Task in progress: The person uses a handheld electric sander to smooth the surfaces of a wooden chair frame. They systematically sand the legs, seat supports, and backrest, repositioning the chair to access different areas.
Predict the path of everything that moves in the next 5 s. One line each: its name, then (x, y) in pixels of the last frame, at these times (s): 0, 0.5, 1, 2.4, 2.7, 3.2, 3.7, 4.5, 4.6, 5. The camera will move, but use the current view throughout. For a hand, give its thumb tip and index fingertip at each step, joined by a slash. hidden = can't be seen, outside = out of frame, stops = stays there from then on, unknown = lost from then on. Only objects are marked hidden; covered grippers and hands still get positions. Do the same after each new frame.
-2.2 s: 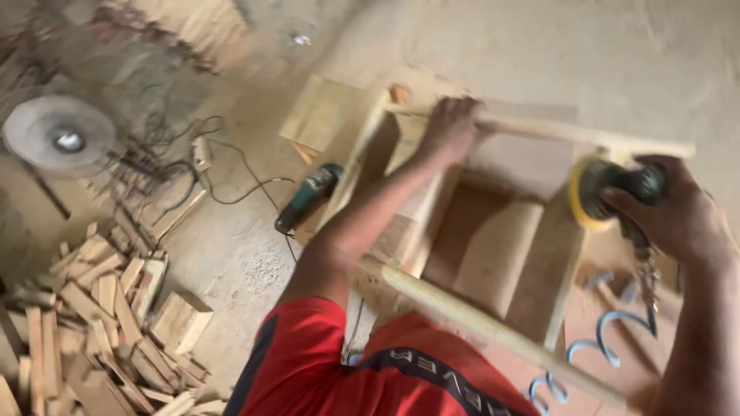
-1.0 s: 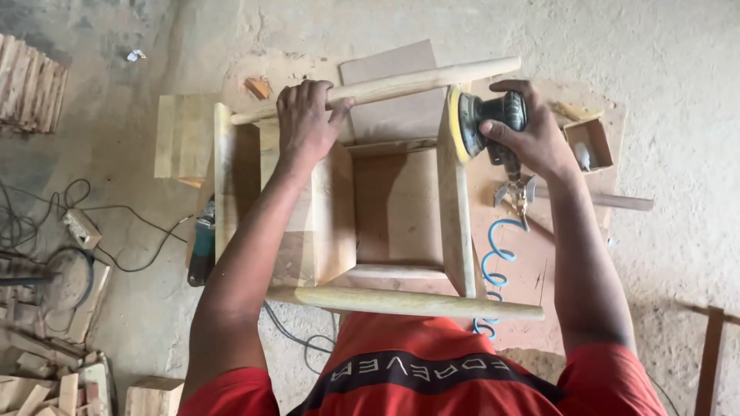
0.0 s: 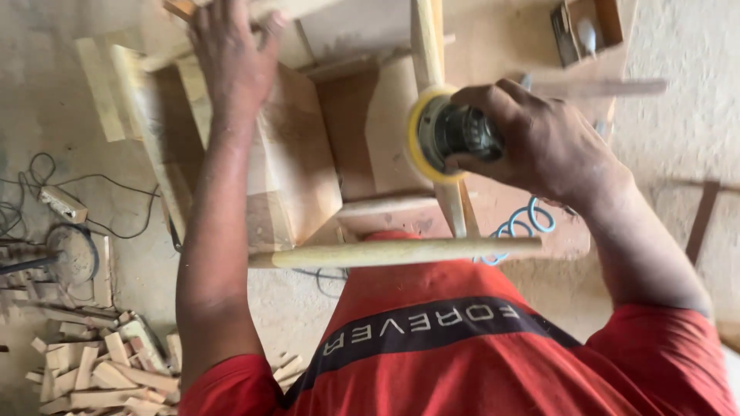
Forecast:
orbital sander with yellow pad: (453, 134) (472, 162) (465, 189) (452, 116) (443, 172) (465, 157) (468, 189) outside outside (475, 150)
wooden chair frame: (312, 133) hidden hidden (325, 121) (320, 119) (318, 110) (313, 114) (308, 115) (307, 113) (303, 104)
right hand: (452, 159)/(465, 92) (469, 184)/(484, 121) (459, 214)/(463, 158) (448, 145)/(460, 82) (431, 191)/(447, 135) (468, 181)/(482, 120) (481, 221)/(493, 169) outside outside (481, 171)/(488, 105)

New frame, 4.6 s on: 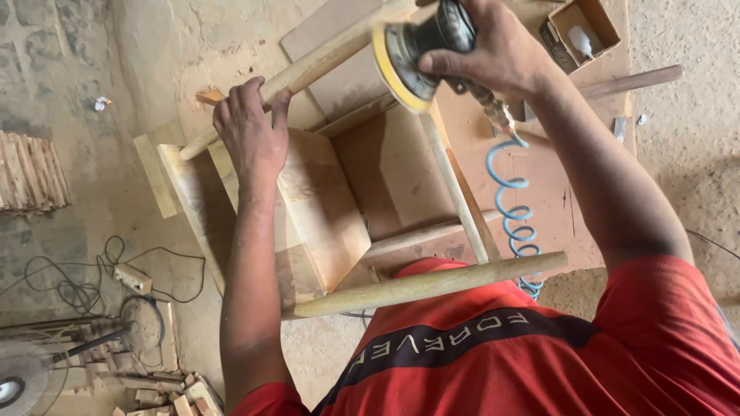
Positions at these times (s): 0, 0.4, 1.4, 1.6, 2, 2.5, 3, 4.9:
orbital sander with yellow pad: (422, 51) (484, 184) (452, 188) (444, 186) (402, 71) (440, 140) (425, 154) (549, 205)
wooden chair frame: (330, 173) (326, 166) (330, 168) (324, 165) (324, 166) (317, 164) (316, 163) hidden
left hand: (288, 94)/(261, 81) (286, 89)/(259, 76) (287, 85)/(260, 74) (284, 85)/(257, 75) (282, 79)/(254, 68) stops
right hand: (422, 66)/(432, 4) (493, 204)/(489, 143) (458, 210)/(441, 156) (449, 203)/(445, 150) (408, 80)/(408, 24) (445, 151)/(449, 96) (424, 171)/(430, 117) (539, 220)/(594, 194)

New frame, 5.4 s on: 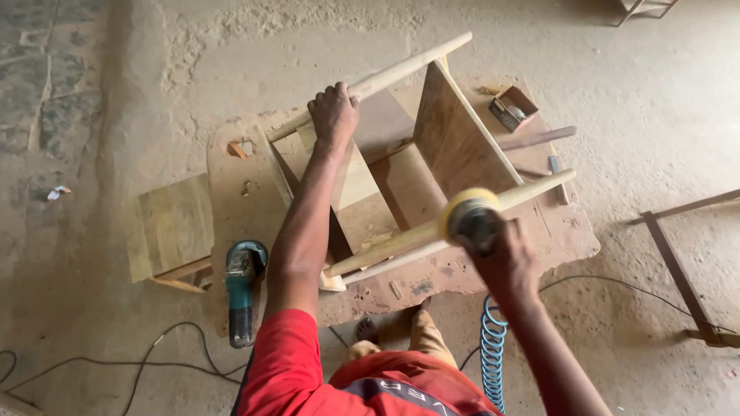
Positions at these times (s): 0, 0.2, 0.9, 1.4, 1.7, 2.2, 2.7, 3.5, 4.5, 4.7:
orbital sander with yellow pad: (474, 222) (551, 195) (601, 296) (609, 289) (624, 294) (630, 259) (491, 214) (524, 195) (588, 177) (522, 203)
wooden chair frame: (393, 173) (389, 167) (399, 197) (430, 181) (404, 134) (393, 172) (389, 175) (397, 178) (403, 173) (397, 173)
left hand: (354, 97)/(343, 89) (355, 94)/(344, 85) (384, 133)/(360, 122) (414, 151)/(393, 135) (413, 145)/(398, 130) (443, 239)/(428, 221) (403, 274)/(397, 234) (390, 265)/(387, 228) (389, 261)/(388, 224) (384, 261)/(385, 225)
right hand: (457, 241)/(492, 212) (536, 205)/(576, 190) (630, 295)/(610, 284) (652, 296)/(620, 274) (667, 310)/(631, 287) (641, 265)/(659, 255) (479, 238)/(516, 206) (509, 215)/(554, 181) (554, 191)/(616, 176) (504, 222)/(541, 200)

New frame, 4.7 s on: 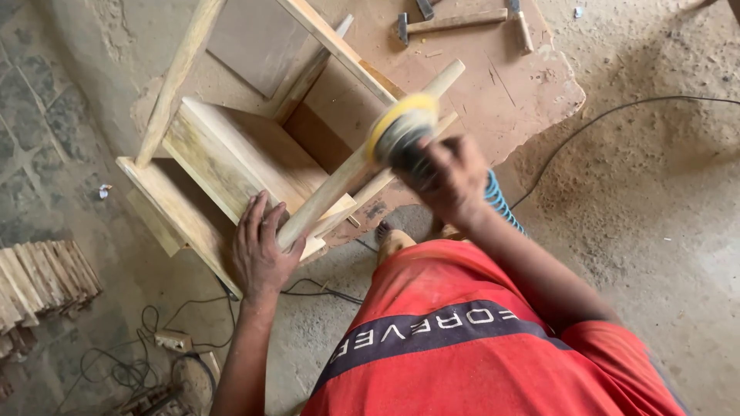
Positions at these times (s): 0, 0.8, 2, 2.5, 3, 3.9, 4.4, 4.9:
orbital sander with yellow pad: (407, 141) (411, 133) (285, 212) (250, 226) (247, 258) (304, 233) (337, 225) (326, 233)
wooden chair frame: (277, 139) (292, 153) (265, 216) (245, 221) (281, 196) (290, 176) (292, 168) (298, 156)
left hand: (303, 236)/(281, 206) (319, 217)/(279, 194) (235, 248)/(223, 220) (235, 252)/(221, 225) (309, 254)/(249, 241) (312, 243)/(284, 230) (316, 242)/(284, 223) (322, 236)/(313, 226)
right hand: (401, 164)/(419, 137) (404, 161)/(426, 123) (292, 229)/(276, 190) (253, 233)/(234, 201) (258, 273)/(237, 243) (312, 249)/(306, 240) (334, 239)/(345, 238) (322, 243)/(331, 248)

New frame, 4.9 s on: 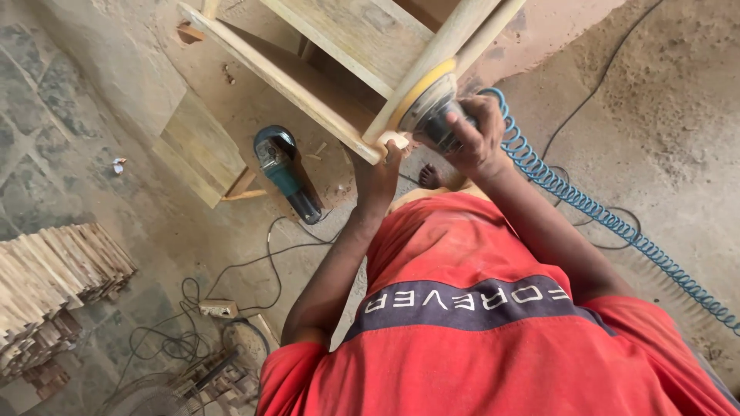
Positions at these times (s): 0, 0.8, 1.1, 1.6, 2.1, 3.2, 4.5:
orbital sander with yellow pad: (431, 110) (530, 128) (485, 102) (434, 142) (424, 136) outside outside
wooden chair frame: (358, 52) (431, 48) (388, 51) (371, 42) (360, 24) (384, 9) outside
left hand: (395, 146)/(380, 139) (422, 167)/(391, 140) (397, 162)/(366, 146) (400, 157)/(383, 149) (393, 152)/(397, 161) (395, 174)/(342, 156) (436, 77)/(424, 46)
right hand: (416, 135)/(453, 114) (562, 123)/(531, 111) (532, 96)/(490, 97) (472, 136)/(442, 144) (450, 131)/(422, 137) outside outside

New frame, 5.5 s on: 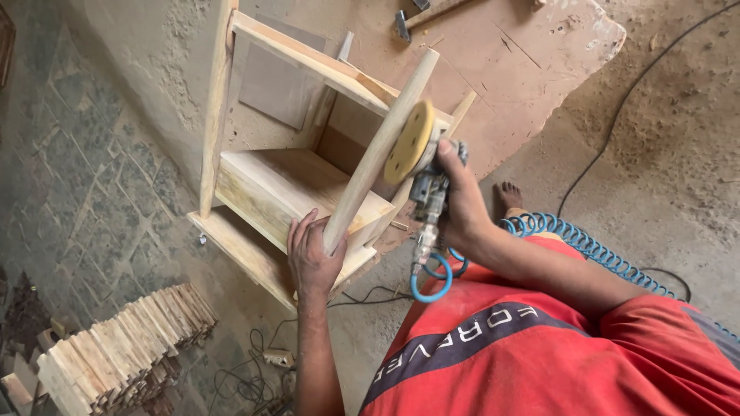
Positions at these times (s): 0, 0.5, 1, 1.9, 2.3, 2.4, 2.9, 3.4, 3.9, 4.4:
orbital sander with yellow pad: (422, 153) (394, 198) (394, 215) (425, 191) (398, 207) (396, 215) (392, 228) (413, 171) (367, 161) (331, 189)
wooden chair frame: (312, 162) (295, 176) (277, 200) (279, 197) (269, 203) (269, 206) (265, 206) (268, 182) (291, 175) (306, 160)
left hand: (344, 233)/(331, 221) (326, 240)/(328, 220) (332, 249)/(325, 235) (336, 291)/(332, 281) (333, 291)/(326, 284) (332, 291)/(326, 284) (332, 293)/(327, 285) (313, 272)/(306, 271) (291, 267)/(285, 262) (303, 267)/(297, 264)
right hand: (447, 142)/(425, 161) (412, 180)/(395, 204) (408, 199)/(393, 213) (443, 180)/(413, 187) (416, 196)/(403, 206) (414, 205)/(400, 215) (402, 216)/(381, 234) (424, 161)/(405, 178) (354, 145)/(346, 170) (328, 191)/(318, 202)

